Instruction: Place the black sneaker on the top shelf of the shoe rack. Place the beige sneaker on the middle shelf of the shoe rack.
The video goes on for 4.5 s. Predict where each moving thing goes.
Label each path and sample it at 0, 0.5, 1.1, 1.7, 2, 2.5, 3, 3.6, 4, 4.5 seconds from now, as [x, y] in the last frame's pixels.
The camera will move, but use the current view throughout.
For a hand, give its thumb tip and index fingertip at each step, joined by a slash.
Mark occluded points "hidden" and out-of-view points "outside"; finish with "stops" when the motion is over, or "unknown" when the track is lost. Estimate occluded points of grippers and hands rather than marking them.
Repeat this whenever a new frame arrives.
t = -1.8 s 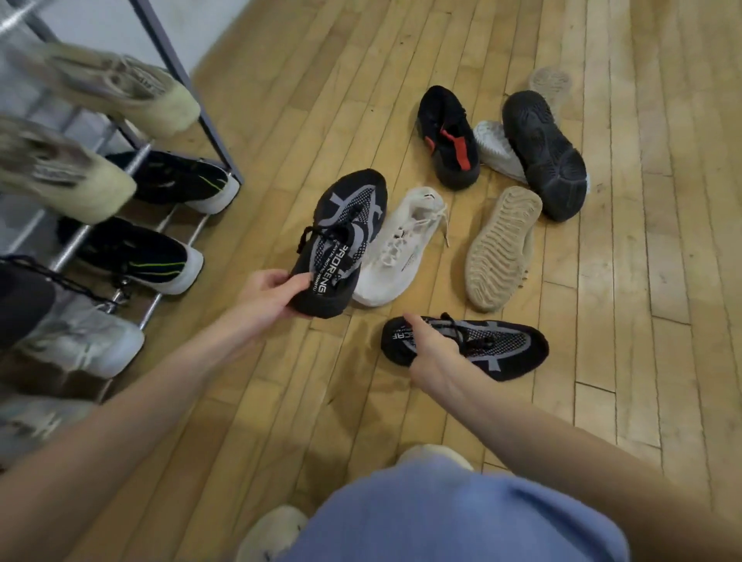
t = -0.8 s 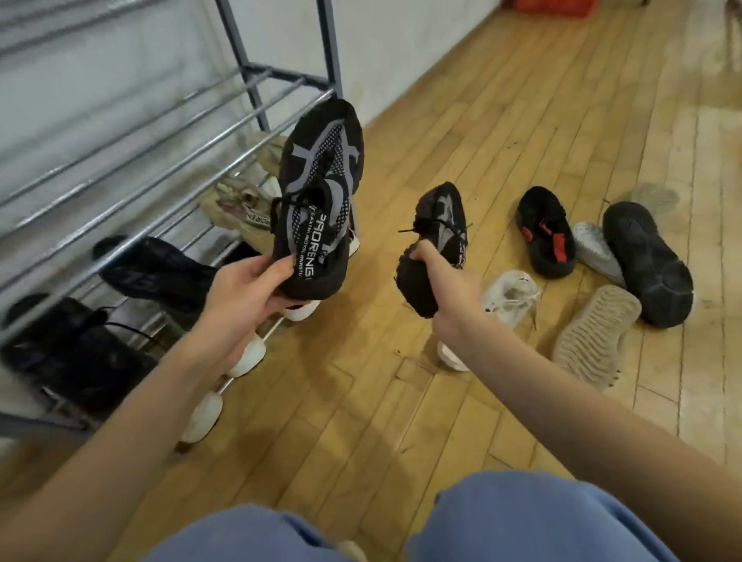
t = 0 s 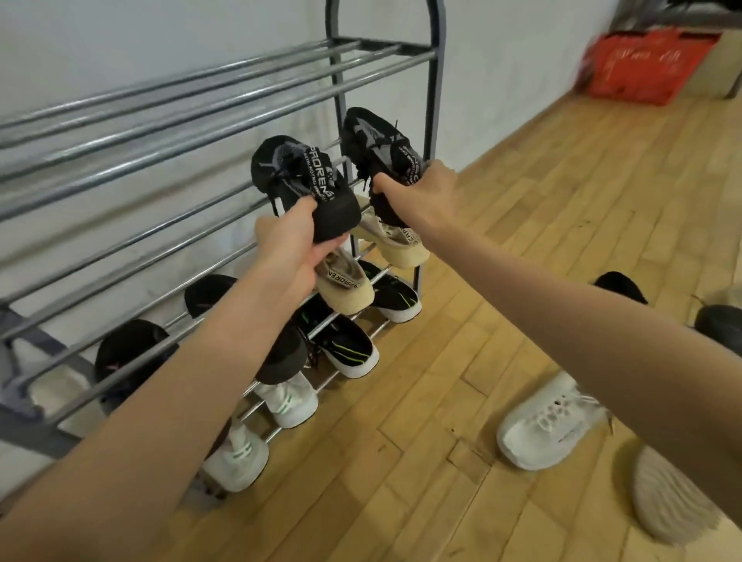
black and gray patterned sneaker: [305, 185] [322, 173] [311, 182] stops
beige sneaker with green marking: [675, 496] [675, 496] [675, 496] [675, 496] [701, 454] [683, 467] [683, 461] [700, 393] [713, 353] [696, 309]
black sneaker with red heel tab: [721, 324] [721, 324] [721, 324] [721, 324] [721, 324] [721, 324] [721, 324] [721, 324] outside [711, 379]
left hand: [323, 204]/[315, 208] [332, 184]/[323, 188] [379, 256]/[381, 246] [496, 401]/[504, 398] [519, 419]/[521, 412] [525, 426]/[528, 415] [565, 413]/[587, 353] [592, 377]/[562, 372] [610, 337]/[595, 344] [603, 301]/[595, 304]
right hand: [365, 175]/[397, 179] [367, 160]/[408, 159] [441, 278]/[459, 254] [602, 436]/[639, 416] [618, 466]/[696, 462] [670, 481]/[649, 456] [680, 475]/[621, 455] [716, 398]/[712, 388] [713, 389]/outside [683, 383]/[709, 377]

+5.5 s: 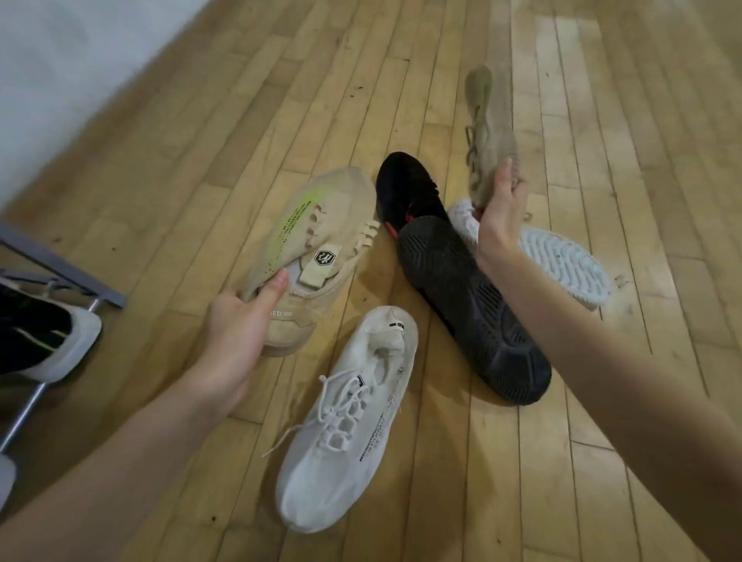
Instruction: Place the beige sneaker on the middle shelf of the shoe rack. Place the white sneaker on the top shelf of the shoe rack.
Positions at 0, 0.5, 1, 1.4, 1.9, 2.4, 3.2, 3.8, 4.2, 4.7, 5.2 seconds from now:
beige sneaker with green marking: [311, 255] [175, 383] [77, 413] outside hidden hidden hidden hidden hidden hidden hidden
beige sneaker with green marking: [488, 133] [326, 340] [212, 392] outside hidden hidden hidden hidden hidden hidden hidden
white lace-up sneaker: [348, 417] [348, 417] [348, 417] [348, 417] [348, 417] [348, 417] [348, 417] [348, 417] [348, 417] [348, 417] [300, 380]
left hand: [290, 271]/[286, 280] [119, 458]/[131, 466] outside unknown
right hand: [505, 165]/[499, 173] [379, 362]/[324, 380] [207, 446]/[225, 428] outside unknown

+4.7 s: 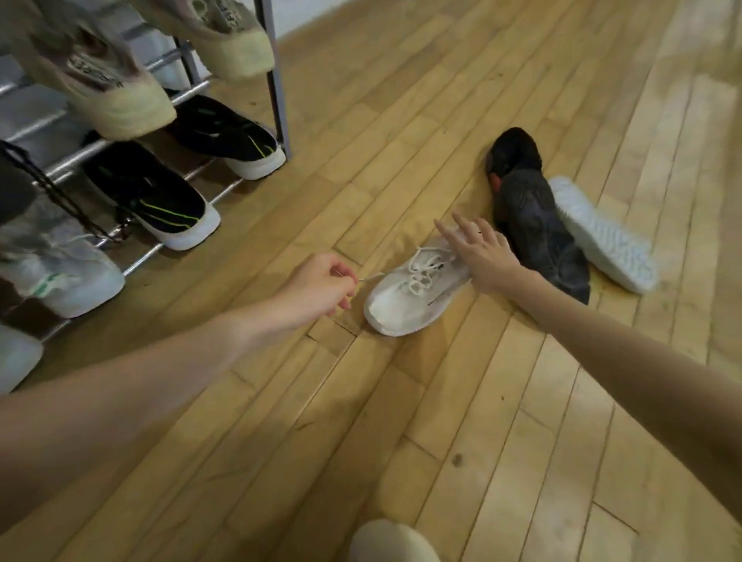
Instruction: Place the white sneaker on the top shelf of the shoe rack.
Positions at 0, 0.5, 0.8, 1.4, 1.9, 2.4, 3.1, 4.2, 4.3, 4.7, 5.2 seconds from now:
white lace-up sneaker: [423, 287] [409, 247] [411, 258] [438, 238] [491, 243] [471, 245] [318, 282] [259, 286] [260, 290] [256, 281] outside
white lace-up sneaker: [603, 234] [603, 234] [603, 234] [603, 234] [590, 221] [601, 239] [447, 186] [391, 295] [391, 295] [390, 291] [355, 7]
left hand: [349, 287]/[357, 284] [359, 314]/[371, 317] [360, 302]/[368, 312] [415, 272]/[402, 270] [448, 265]/[449, 269] [435, 267]/[438, 270] [307, 302]/[314, 304] [257, 310]/[264, 307] [258, 312]/[267, 311] [248, 308]/[257, 310] [59, 176]/[79, 136]
right hand: [474, 269]/[438, 219] [438, 291]/[452, 244] [407, 309]/[432, 269] [565, 229]/[566, 216] [572, 238]/[607, 220] [582, 237]/[617, 234] [419, 224]/[490, 190] [377, 315]/[369, 312] [389, 319]/[383, 309] [408, 328]/[421, 279] [353, 107]/[404, 88]

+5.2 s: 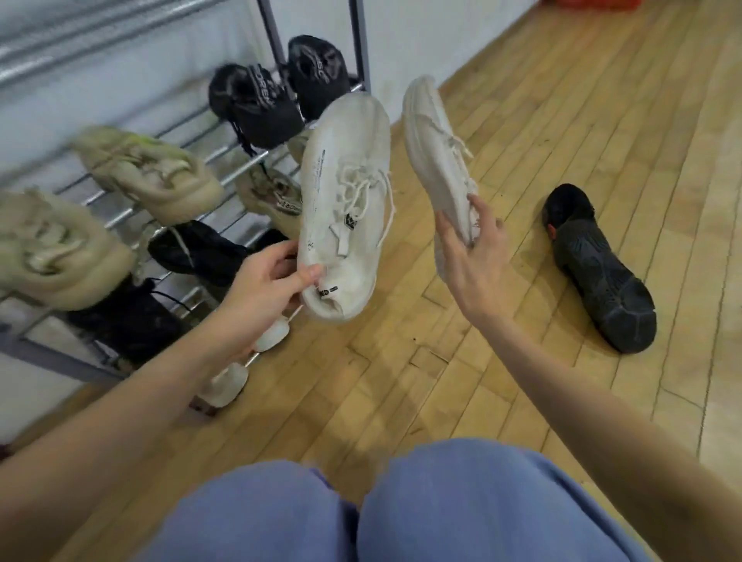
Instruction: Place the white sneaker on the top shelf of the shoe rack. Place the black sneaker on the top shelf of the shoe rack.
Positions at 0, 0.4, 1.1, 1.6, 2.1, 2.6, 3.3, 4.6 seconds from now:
white lace-up sneaker: [345, 205] [291, 91] outside outside outside stops
white lace-up sneaker: [442, 168] [407, 36] outside outside outside stops
black sneaker with red heel tab: [604, 285] [604, 285] [604, 285] [604, 285] [604, 285] [604, 285] [582, 257] [461, 303]
black sneaker with red heel tab: [568, 206] [568, 206] [568, 206] [568, 206] [568, 206] [568, 206] [568, 206] [566, 222]
left hand: [320, 267]/[325, 249] [262, 161]/[264, 145] outside outside [275, 129]/[275, 112] [442, 233]/[444, 231] [454, 259]/[454, 251] [445, 327]/[428, 337]
right hand: [443, 213]/[470, 195] [400, 81]/[431, 66] outside outside [384, 154]/[382, 131] [570, 312]/[606, 276] [578, 281]/[574, 280] [565, 274]/[567, 248]

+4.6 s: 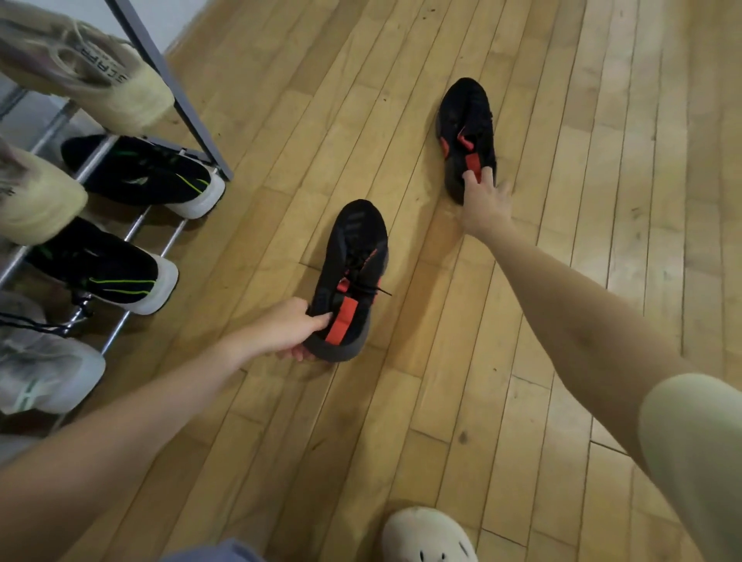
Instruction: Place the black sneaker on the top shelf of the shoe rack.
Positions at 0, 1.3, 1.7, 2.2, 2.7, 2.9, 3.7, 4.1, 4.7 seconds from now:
black sneaker with red heel tab: [349, 279] [353, 297] [353, 297] [348, 275] [352, 331] [323, 371] hidden hidden hidden
black sneaker with red heel tab: [466, 137] [262, 329] [264, 333] [267, 315] [202, 362] outside hidden hidden hidden
left hand: [335, 312]/[317, 325] [172, 416]/[179, 407] [227, 385]/[227, 379] [277, 365]/[252, 361] [204, 392]/[201, 423] outside unknown
right hand: [470, 207]/[469, 172] [270, 412]/[273, 378] [313, 383]/[298, 353] [328, 355]/[375, 297] [343, 348]/[414, 298] [306, 497]/[461, 312] unknown

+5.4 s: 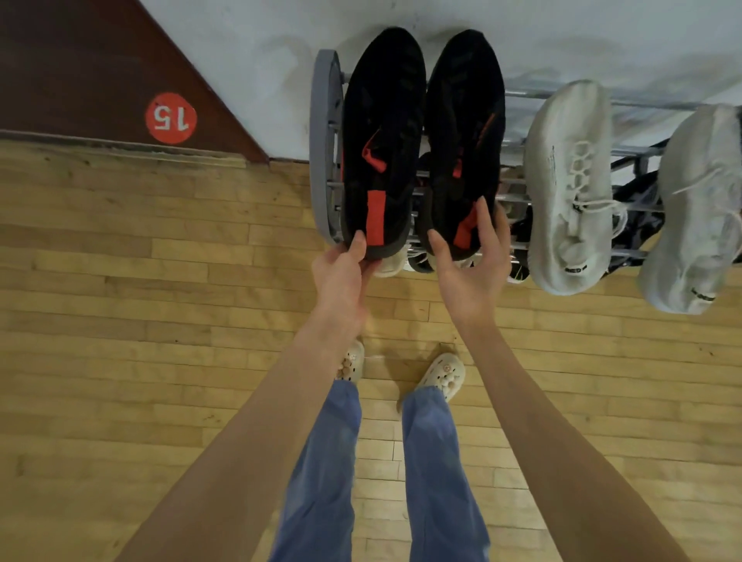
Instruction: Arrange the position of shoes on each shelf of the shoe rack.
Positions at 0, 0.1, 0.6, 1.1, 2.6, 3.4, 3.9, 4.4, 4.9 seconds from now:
black and gray patterned sneaker: [540, 202] [540, 202] [540, 202] [540, 202] [540, 202] [540, 202] [540, 202] [553, 185] [556, 185]
black and gray patterned sneaker: [640, 209] [640, 209] [640, 209] [640, 209] [640, 209] [640, 209] [640, 209] [608, 265] [596, 267]
white lace-up sneaker: [569, 185] [569, 185] [569, 185] [546, 185] [618, 156] [627, 191] [627, 191] hidden hidden
white lace-up sneaker: [696, 209] [696, 209] [696, 209] [693, 195] [705, 157] [711, 202] [711, 202] hidden hidden
left hand: [367, 239]/[372, 235] [370, 238]/[376, 237] [400, 264]/[420, 275] [581, 255]/[554, 264] [633, 222]/[605, 240] [547, 297]/[539, 293] [535, 279]/[536, 246] [546, 264]/[542, 235] [544, 264]/[534, 244]
right hand: [433, 231]/[481, 196] [429, 227]/[477, 193] [516, 241]/[525, 211] [667, 260]/[737, 242] [693, 257]/[717, 222] [583, 319]/[603, 297] [559, 280]/[594, 253] [558, 260]/[581, 255] [559, 271]/[581, 273]

